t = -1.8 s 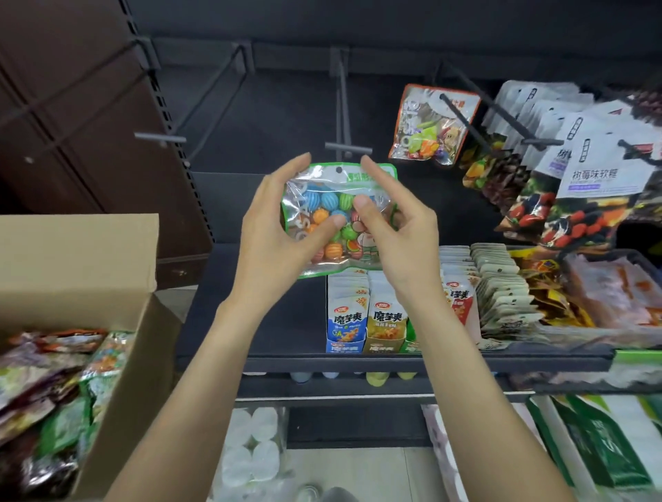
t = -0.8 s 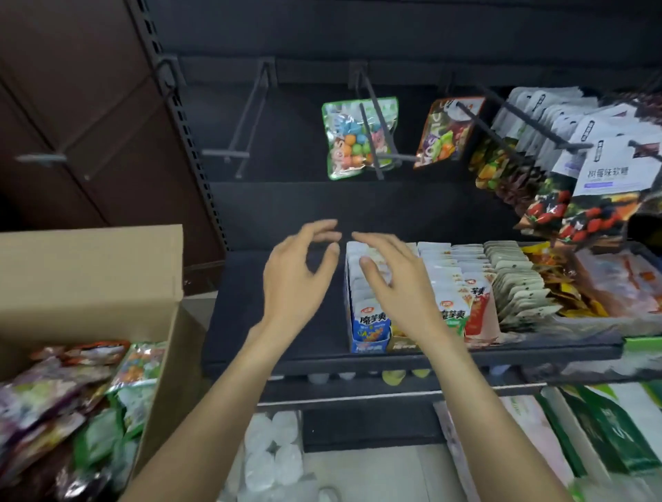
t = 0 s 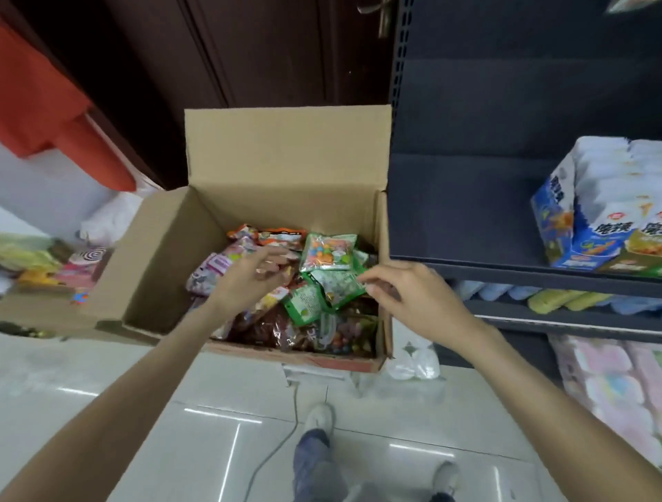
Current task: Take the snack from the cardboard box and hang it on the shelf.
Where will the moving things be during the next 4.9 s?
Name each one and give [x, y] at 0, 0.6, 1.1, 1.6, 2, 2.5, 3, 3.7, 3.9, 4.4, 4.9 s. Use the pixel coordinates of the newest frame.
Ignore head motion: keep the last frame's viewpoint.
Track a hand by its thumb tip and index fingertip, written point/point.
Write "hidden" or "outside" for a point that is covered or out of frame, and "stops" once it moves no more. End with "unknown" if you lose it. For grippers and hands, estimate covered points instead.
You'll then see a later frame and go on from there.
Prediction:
green-edged candy ball pouch: [329, 252] [317, 243] [319, 240] [326, 199] [325, 176] [471, 203] outside outside outside outside outside
green-edged candy ball pouch: [339, 285] [339, 285] [319, 288] [306, 254] [301, 237] [376, 220] [623, 229] outside outside outside [620, 134]
green-edged candy ball pouch: hidden hidden hidden [291, 205] [284, 170] [385, 160] [618, 149] hidden hidden hidden [639, 69]
left hand: [285, 277]/[289, 258] [309, 250]/[306, 229] [305, 274]/[314, 247] [279, 209]/[281, 202] [294, 222]/[293, 176] [378, 213]/[358, 165] [642, 227]/[599, 139] outside outside outside [604, 128]/[610, 42]
right hand: [367, 283]/[355, 277] [311, 257]/[345, 234] [315, 251]/[352, 246] [324, 217]/[357, 210] [325, 203]/[365, 193] [460, 229]/[528, 203] outside outside outside outside outside

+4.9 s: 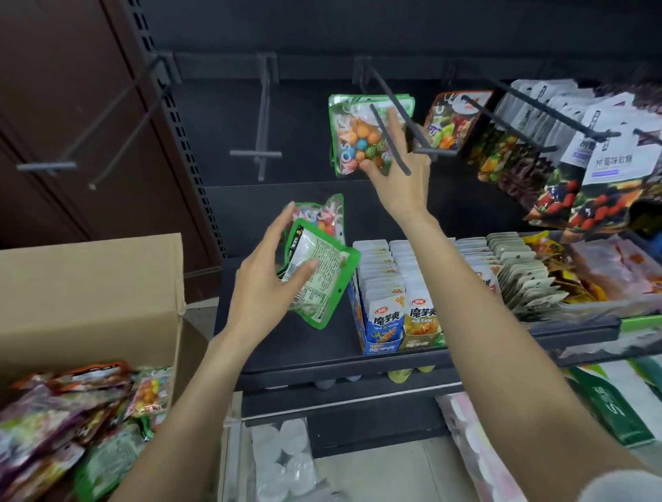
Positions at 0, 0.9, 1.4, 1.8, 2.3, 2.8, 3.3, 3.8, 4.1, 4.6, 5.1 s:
green-edged candy ball pouch: [319, 271] [408, 300] [387, 269] [400, 244] [396, 217] [395, 210] [371, 138] stops
green-edged candy ball pouch: [321, 219] [350, 255] [360, 321] [383, 309] [379, 286] [378, 283] [329, 262] [389, 251] [404, 223] [411, 218] [395, 196]
left hand: [315, 262]/[291, 203] [356, 280]/[321, 226] [365, 298]/[356, 256] [367, 279]/[356, 249] [375, 256]/[354, 223] [369, 258]/[350, 223] [316, 258]/[293, 233] [364, 264]/[315, 223] [381, 251]/[365, 200] [389, 241]/[370, 174] [376, 216]/[358, 156]
right hand: [367, 160]/[392, 126] [421, 298]/[429, 279] [420, 257]/[412, 253] [410, 243]/[455, 201] [414, 206]/[420, 178] [407, 198]/[414, 167] [382, 178]/[392, 155] [406, 262]/[441, 225] [437, 224]/[451, 181] [440, 219]/[436, 180] [398, 199]/[421, 157]

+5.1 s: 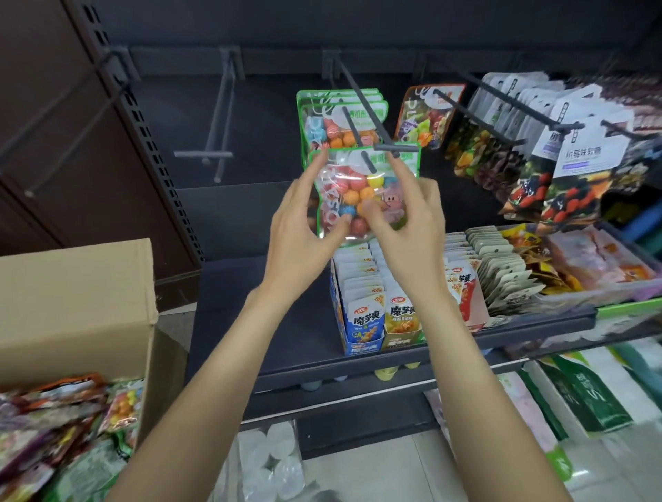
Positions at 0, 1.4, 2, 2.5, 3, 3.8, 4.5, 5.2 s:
green-edged candy ball pouch: [364, 194] [335, 145] stops
green-edged candy ball pouch: hidden hidden hidden hidden hidden [44, 472] [22, 480] outside
green-edged candy ball pouch: [123, 405] [123, 405] [123, 405] [123, 405] [123, 405] [96, 403] [125, 395] hidden
green-edged candy ball pouch: [88, 473] [88, 473] [88, 473] [88, 473] [70, 478] hidden hidden outside
left hand: [347, 214]/[325, 153] outside [51, 455]/[80, 411] [67, 428]/[94, 401] [52, 430]/[91, 400] [68, 469]/[73, 436] [27, 477]/[34, 461] outside
right hand: [368, 196]/[391, 152] [81, 477]/[50, 473] outside/[70, 447] [110, 477]/[92, 462] [103, 464]/[88, 450] [87, 432]/[89, 422] [129, 393]/[132, 383] outside/[27, 380]

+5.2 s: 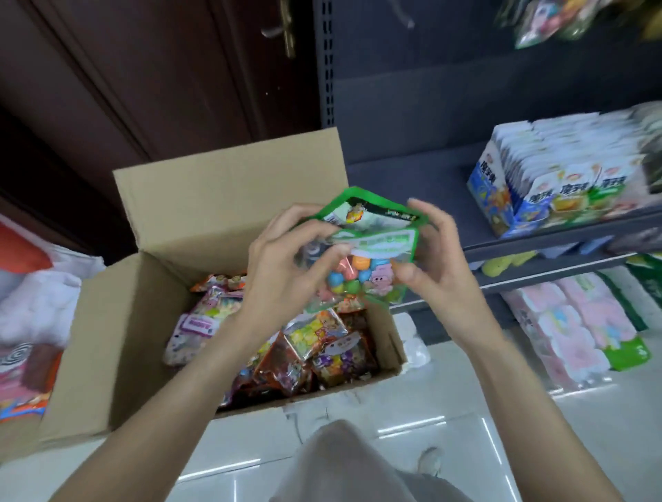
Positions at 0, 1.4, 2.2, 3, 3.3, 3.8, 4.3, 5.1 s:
green-edged candy ball pouch: [362, 267] outside [658, 0] outside stops
green-edged candy ball pouch: hidden [586, 183] [553, 115] [602, 132] [661, 106] outside outside outside
green-edged candy ball pouch: [370, 212] [576, 111] [542, 53] [605, 61] [564, 109] [596, 120] [636, 121] [627, 125]
left hand: [344, 241]/[337, 233] [613, 140]/[652, 85] [570, 97]/[581, 39] [625, 109]/[634, 53] [605, 99]/[595, 78] [643, 89]/[626, 81] outside outside/[652, 66]
right hand: [390, 260]/[402, 203] outside outside [659, 108]/[658, 75] outside outside outside outside

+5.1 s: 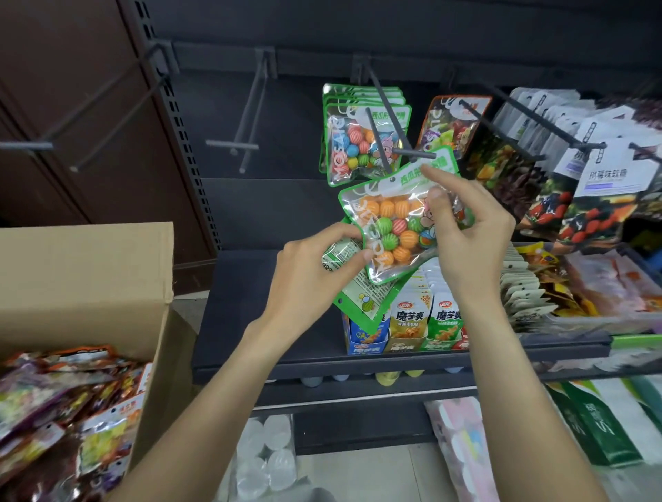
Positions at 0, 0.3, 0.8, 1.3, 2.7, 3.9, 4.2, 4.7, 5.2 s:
green-edged candy ball pouch: [399, 217] [397, 219] [398, 216] [374, 144] [378, 128] [378, 128] [378, 128] hidden hidden
green-edged candy ball pouch: [361, 282] [357, 281] [353, 278] [341, 237] [385, 229] [370, 201] [361, 157] [366, 149] [364, 159]
left hand: [374, 248]/[362, 234] [366, 252]/[358, 242] [364, 246]/[358, 235] [345, 223]/[345, 210] [369, 185]/[370, 185] [360, 142]/[342, 162] [363, 108]/[341, 82] [352, 158]/[350, 120] [326, 210]/[327, 188]
right hand: [436, 187]/[427, 163] [436, 193]/[430, 166] [441, 189]/[436, 164] [387, 138]/[396, 92] [429, 208]/[414, 214] [393, 196]/[408, 176] [379, 162]/[389, 137] [386, 152]/[405, 128] [373, 228]/[367, 218]

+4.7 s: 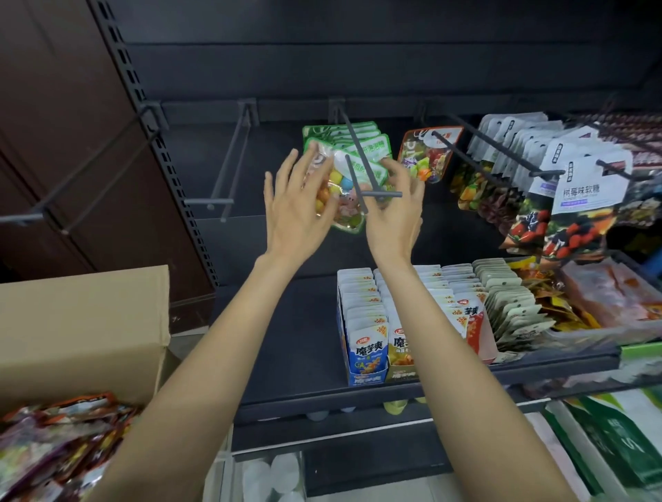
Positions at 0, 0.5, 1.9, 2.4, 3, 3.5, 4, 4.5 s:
pink-edged marshmallow pouch: hidden hidden hidden [30, 425] [5, 397] [112, 494] [353, 447] [371, 287]
pink-edged marshmallow pouch: outside outside outside outside outside outside outside [268, 426]
left hand: [332, 194]/[328, 160] [308, 248]/[308, 227] [20, 486]/[17, 419] outside outside [74, 481]/[63, 427] [253, 435]/[251, 401] [317, 342]/[330, 279]
right hand: [364, 187]/[380, 163] [355, 262]/[349, 253] [82, 446]/[73, 431] [41, 420]/[46, 421] outside [91, 497]/[151, 411] [369, 433]/[395, 449] [392, 276]/[408, 239]

